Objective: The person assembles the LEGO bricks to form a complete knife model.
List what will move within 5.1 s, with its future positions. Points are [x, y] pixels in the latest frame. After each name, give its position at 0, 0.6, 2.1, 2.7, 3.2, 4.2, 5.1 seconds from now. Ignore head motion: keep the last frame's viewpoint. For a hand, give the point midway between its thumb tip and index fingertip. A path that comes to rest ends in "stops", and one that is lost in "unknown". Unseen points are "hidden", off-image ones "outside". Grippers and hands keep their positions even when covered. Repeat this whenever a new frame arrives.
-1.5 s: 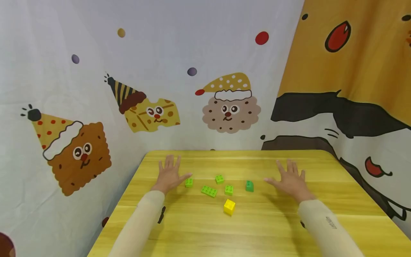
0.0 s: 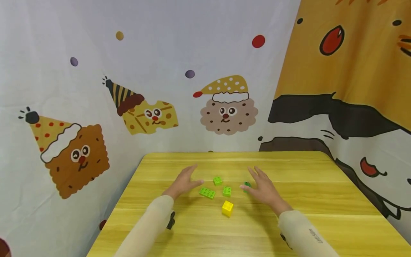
long lime green brick: [207, 193] [207, 193] [207, 193] [208, 193] [209, 194] [216, 186] [225, 192]
left hand: [201, 173] [205, 178] [207, 190] [207, 193] [208, 197] [215, 188] [224, 195]
right hand: [247, 178] [241, 186] [229, 209] [231, 207] stops

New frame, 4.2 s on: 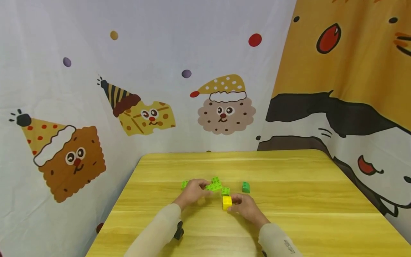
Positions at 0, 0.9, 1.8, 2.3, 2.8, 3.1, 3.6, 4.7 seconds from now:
long lime green brick: [214, 187] [223, 193] [227, 198] stops
left hand: [213, 189] [223, 196] [227, 201] stops
right hand: [229, 206] [229, 205] [229, 206] [229, 201] [232, 199] stops

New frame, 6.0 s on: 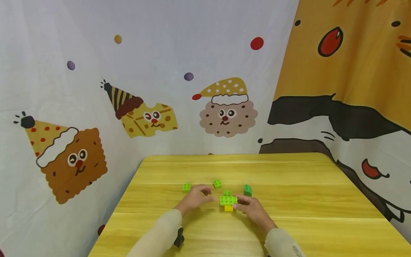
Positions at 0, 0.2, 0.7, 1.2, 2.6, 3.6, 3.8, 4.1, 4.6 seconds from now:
small lime green square brick: [186, 187] [186, 187] [186, 187] [186, 187] [186, 187] [187, 187] [187, 186] [188, 183] [195, 180]
left hand: [216, 195] [212, 190] [200, 181] [190, 178] [187, 188] [187, 188] [187, 187] [189, 185] [196, 183]

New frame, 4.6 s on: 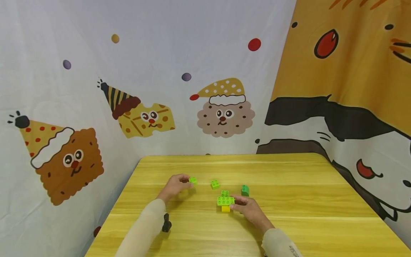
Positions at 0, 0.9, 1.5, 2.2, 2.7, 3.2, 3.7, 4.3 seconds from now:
small lime green square brick: [193, 181] [201, 179] [207, 179] [214, 181] [219, 184] [222, 187] [224, 191] [225, 195]
left hand: [193, 184] [202, 182] [208, 182] [214, 184] [220, 186] [222, 189] [225, 193] [226, 197]

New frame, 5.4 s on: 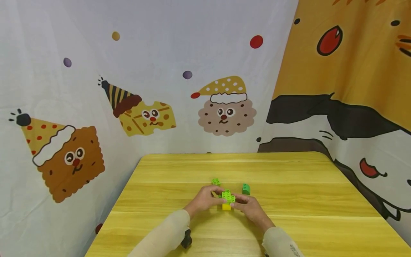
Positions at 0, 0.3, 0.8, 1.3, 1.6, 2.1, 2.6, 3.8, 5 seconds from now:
left hand: [228, 198] [228, 199] [228, 200] [228, 200] [229, 199] [229, 199] [228, 200] [212, 179] [216, 184]

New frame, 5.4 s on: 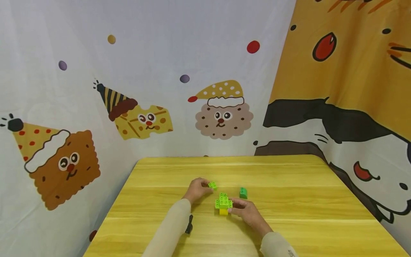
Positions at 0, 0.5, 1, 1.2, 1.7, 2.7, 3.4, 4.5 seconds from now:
small lime green square brick: [213, 186] [208, 184] [210, 181] [211, 181] [214, 183] [216, 187] [220, 191] [223, 196]
left hand: [213, 188] [209, 186] [210, 183] [211, 183] [214, 184] [217, 188] [221, 193] [224, 199]

